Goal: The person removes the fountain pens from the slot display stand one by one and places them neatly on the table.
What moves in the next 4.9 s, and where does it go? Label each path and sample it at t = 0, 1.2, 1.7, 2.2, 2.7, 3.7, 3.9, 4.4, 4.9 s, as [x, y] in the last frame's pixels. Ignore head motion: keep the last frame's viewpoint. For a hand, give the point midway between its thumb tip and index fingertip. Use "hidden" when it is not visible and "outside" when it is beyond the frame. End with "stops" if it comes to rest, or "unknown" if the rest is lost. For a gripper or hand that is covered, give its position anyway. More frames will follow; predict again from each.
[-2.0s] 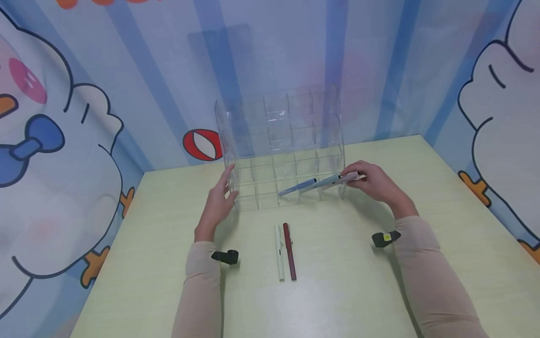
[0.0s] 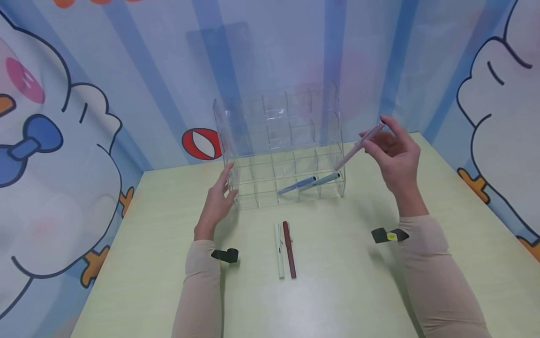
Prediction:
lilac fountain pen: [359, 146] [349, 162] [345, 181] [349, 203] [347, 210] [327, 238] [323, 241] [314, 243] [307, 247]
right hand: [363, 134] [347, 145] [335, 163] [333, 183] [330, 190] [313, 214] [311, 217] [306, 218] [300, 221]

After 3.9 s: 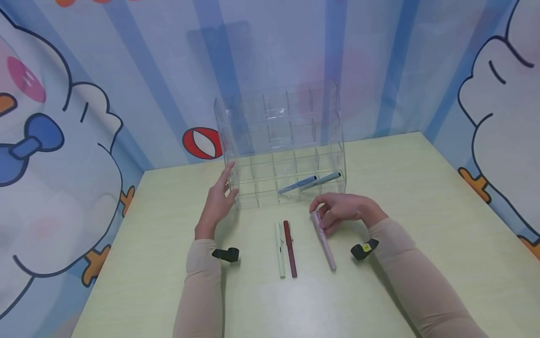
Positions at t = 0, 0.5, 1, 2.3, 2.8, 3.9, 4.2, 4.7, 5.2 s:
lilac fountain pen: [324, 240] [315, 243] [308, 246] stops
right hand: [311, 216] [307, 218] [301, 221] [296, 216] [298, 207] [316, 176] [322, 168] [323, 173] [321, 175]

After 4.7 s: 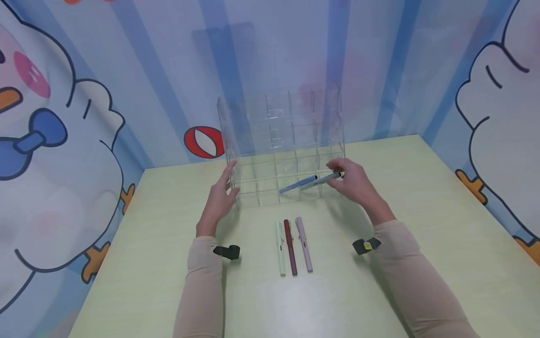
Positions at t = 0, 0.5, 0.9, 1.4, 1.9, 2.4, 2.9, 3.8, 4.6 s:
grey-teal fountain pen: [321, 180] [320, 181] [321, 181] [322, 176] [328, 170] [340, 162] [347, 156] [353, 167] [347, 207]
right hand: [324, 173] [322, 175] [321, 174] [323, 169] [332, 159] [341, 149] [348, 141] [349, 145] [336, 185]

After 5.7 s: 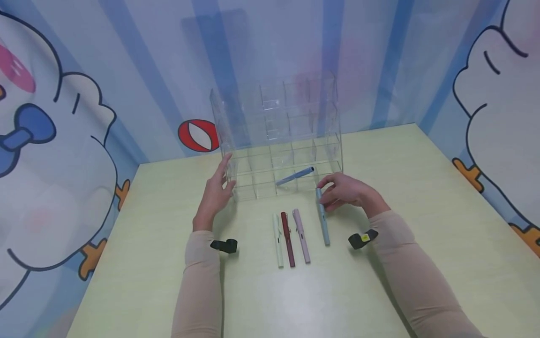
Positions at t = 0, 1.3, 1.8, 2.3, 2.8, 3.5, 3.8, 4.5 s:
grey-teal fountain pen: [323, 217] [311, 229] [312, 233] stops
right hand: [314, 193] [304, 206] stops

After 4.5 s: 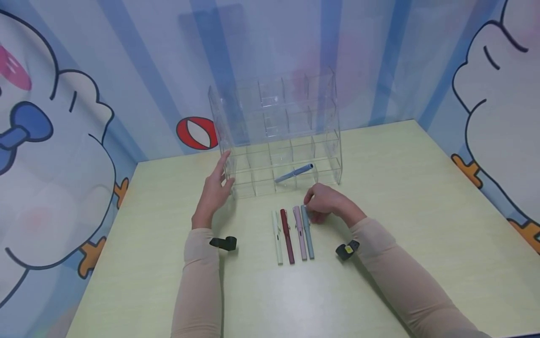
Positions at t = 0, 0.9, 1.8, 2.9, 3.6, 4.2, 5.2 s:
blue fountain pen: [294, 173] [294, 173] [294, 173] [293, 174] [295, 173] [296, 173] [315, 154]
right hand: [305, 204] [312, 183] [310, 161] [296, 168] [297, 165] [298, 165] [318, 146]

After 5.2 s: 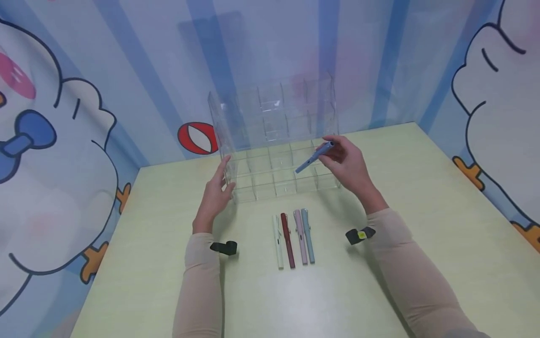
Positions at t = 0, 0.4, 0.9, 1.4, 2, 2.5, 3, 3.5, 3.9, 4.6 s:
blue fountain pen: [315, 157] [323, 153] [337, 153] [345, 161] [342, 188] [338, 205] [337, 214] [328, 223] [324, 224] [317, 228]
right hand: [317, 150] [325, 143] [338, 138] [341, 142] [333, 169] [328, 186] [327, 194] [320, 200] [315, 203] [310, 207]

